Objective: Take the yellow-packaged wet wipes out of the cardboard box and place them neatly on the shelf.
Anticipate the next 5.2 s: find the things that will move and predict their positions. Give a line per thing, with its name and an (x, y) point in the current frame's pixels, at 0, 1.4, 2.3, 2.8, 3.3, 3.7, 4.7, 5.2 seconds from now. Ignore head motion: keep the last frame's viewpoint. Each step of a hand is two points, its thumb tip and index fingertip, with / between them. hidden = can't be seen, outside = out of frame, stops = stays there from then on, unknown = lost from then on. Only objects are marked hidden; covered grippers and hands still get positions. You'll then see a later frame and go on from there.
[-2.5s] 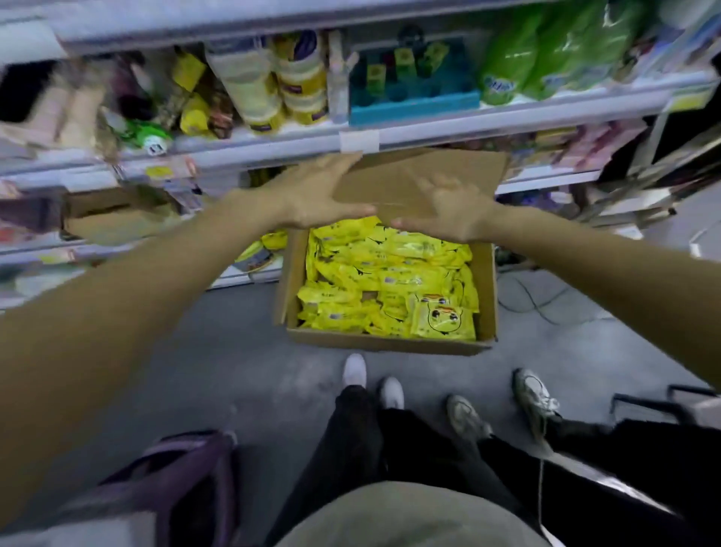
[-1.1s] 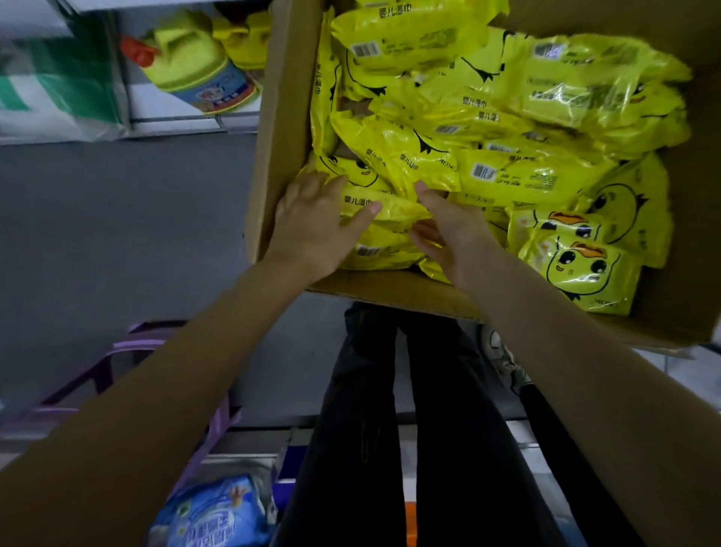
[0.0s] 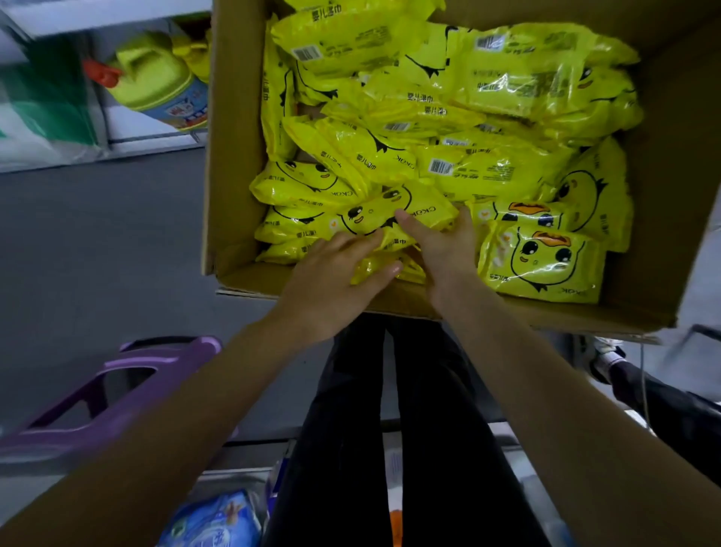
yellow duck wet wipes pack: (397, 211) (441, 200) outside hidden hidden hidden hidden hidden
left hand: (402, 262)/(383, 225) (433, 202)/(436, 201) (261, 32)/outside unknown
right hand: (390, 212)/(426, 202) (520, 260)/(552, 225) unknown

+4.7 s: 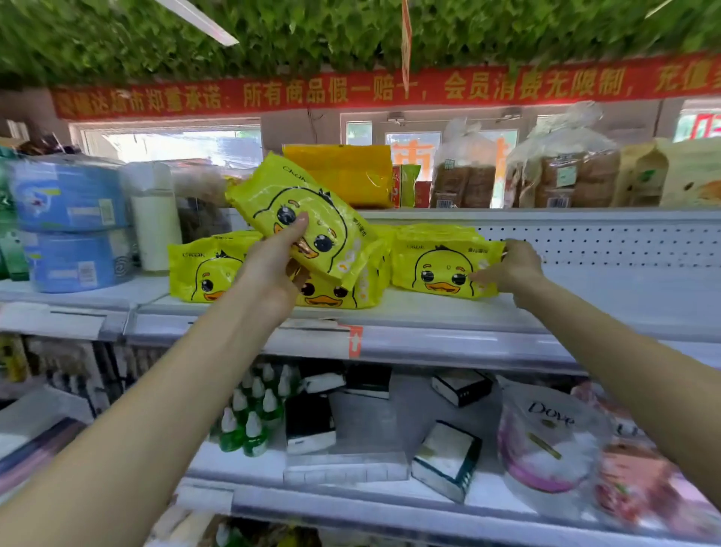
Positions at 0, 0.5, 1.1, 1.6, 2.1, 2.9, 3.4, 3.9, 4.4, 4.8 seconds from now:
yellow duck wet wipes pack: (302, 220) (340, 209) (473, 218) (442, 263) (435, 269) hidden hidden hidden hidden hidden
left hand: (311, 216)/(308, 223) (351, 214)/(344, 218) (447, 210)/(431, 195) (421, 255)/(401, 230) (437, 246)/(423, 224) outside outside outside outside outside
right hand: (467, 272)/(491, 258) (473, 254)/(502, 239) (490, 232)/(487, 228) (453, 264)/(475, 261) (464, 254)/(503, 239) outside outside outside outside outside

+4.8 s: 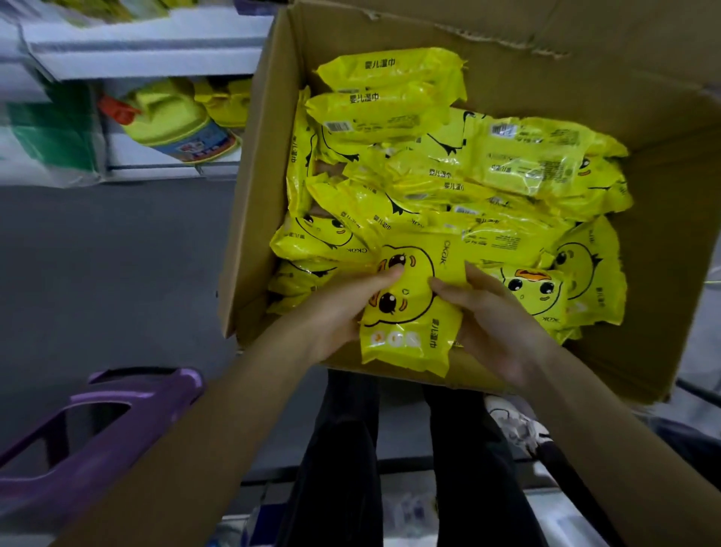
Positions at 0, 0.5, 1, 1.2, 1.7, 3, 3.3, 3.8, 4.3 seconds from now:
yellow duck wet wipes pack: (412, 299) (381, 267) (363, 325) (353, 270) (343, 241) (366, 248) (343, 181) hidden hidden
yellow duck wet wipes pack: hidden hidden hidden hidden (418, 173) (499, 282) (529, 270) hidden hidden
left hand: (406, 271)/(408, 280) (384, 247)/(361, 247) (360, 321)/(364, 285) (355, 255)/(343, 244) (328, 233)/(328, 223) (379, 218)/(371, 205) (462, 176)/(460, 121) unknown
right hand: (430, 283)/(422, 264) (379, 271)/(414, 243) (378, 346)/(366, 300) (431, 238)/(434, 231) (417, 160)/(417, 188) (533, 265)/(507, 279) (611, 170)/(562, 146) unknown

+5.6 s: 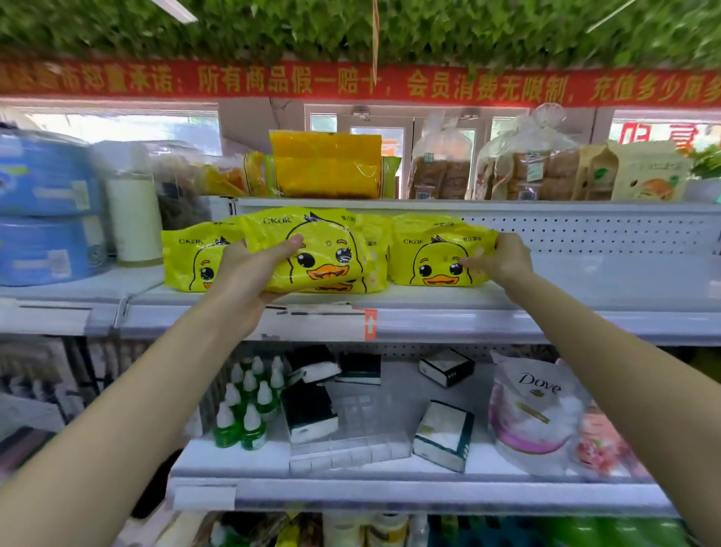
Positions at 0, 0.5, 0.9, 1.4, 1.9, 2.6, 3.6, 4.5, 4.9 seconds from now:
yellow duck wet wipes pack: (315, 250) (364, 249) (443, 242) (448, 261) (442, 261) (448, 263) stops
left hand: (303, 227)/(252, 233) (360, 235)/(307, 237) (434, 230)/(396, 196) (425, 246)/(405, 223) (420, 246)/(401, 222) (439, 254)/(423, 242) outside/(446, 544) outside outside
right hand: (456, 257)/(477, 260) (454, 224)/(460, 227) (453, 251)/(462, 234) (460, 265)/(487, 259) (456, 264)/(494, 253) (482, 269)/(516, 248) outside/(481, 540) outside outside

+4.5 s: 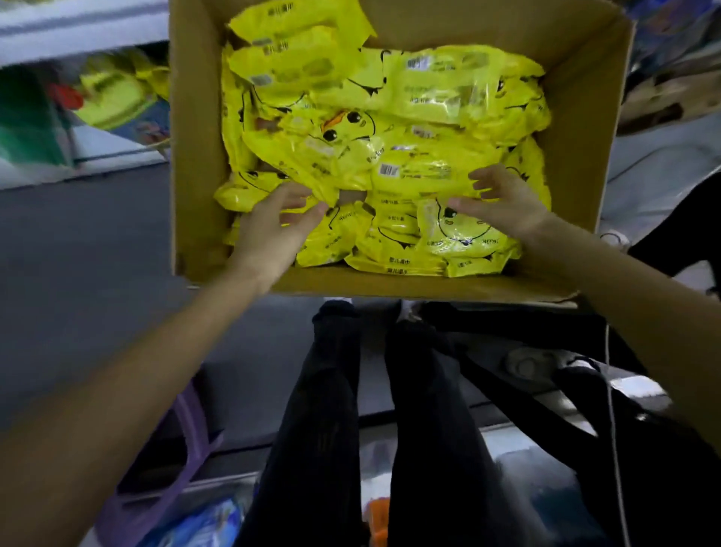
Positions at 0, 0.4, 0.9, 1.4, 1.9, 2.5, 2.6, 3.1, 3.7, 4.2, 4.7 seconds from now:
yellow duck wet wipes pack: (460, 226) (459, 227) (475, 216) (358, 192) (271, 162) (270, 170) (277, 171) (310, 141) hidden hidden hidden
yellow duck wet wipes pack: (344, 135) (344, 135) (344, 135) (344, 135) (350, 139) (369, 170) (375, 175) (391, 189) hidden hidden hidden
left hand: (323, 200)/(314, 191) (379, 196)/(373, 194) (390, 192)/(386, 196) (362, 193)/(357, 182) (282, 171)/(273, 155) (276, 173)/(263, 157) (284, 172)/(269, 156) (312, 122)/(302, 117) unknown
right hand: (446, 197)/(467, 176) (450, 231)/(466, 192) (462, 213)/(485, 209) (392, 168)/(375, 183) (344, 129)/(364, 164) (372, 183)/(385, 174) (380, 187)/(394, 175) (418, 203)/(416, 196) unknown

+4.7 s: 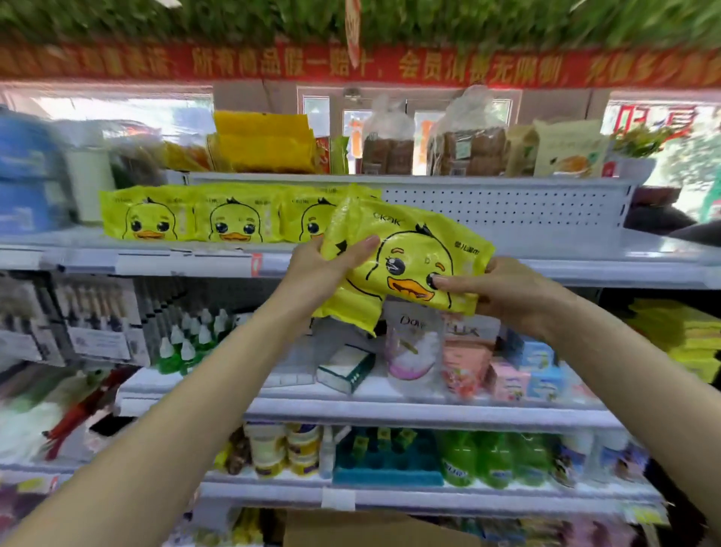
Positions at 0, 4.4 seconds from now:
yellow duck wet wipes pack: (349, 276) (392, 182)
left hand: (376, 233)/(354, 232) (384, 171)/(395, 144)
right hand: (435, 287)/(428, 276) (407, 179)/(427, 148)

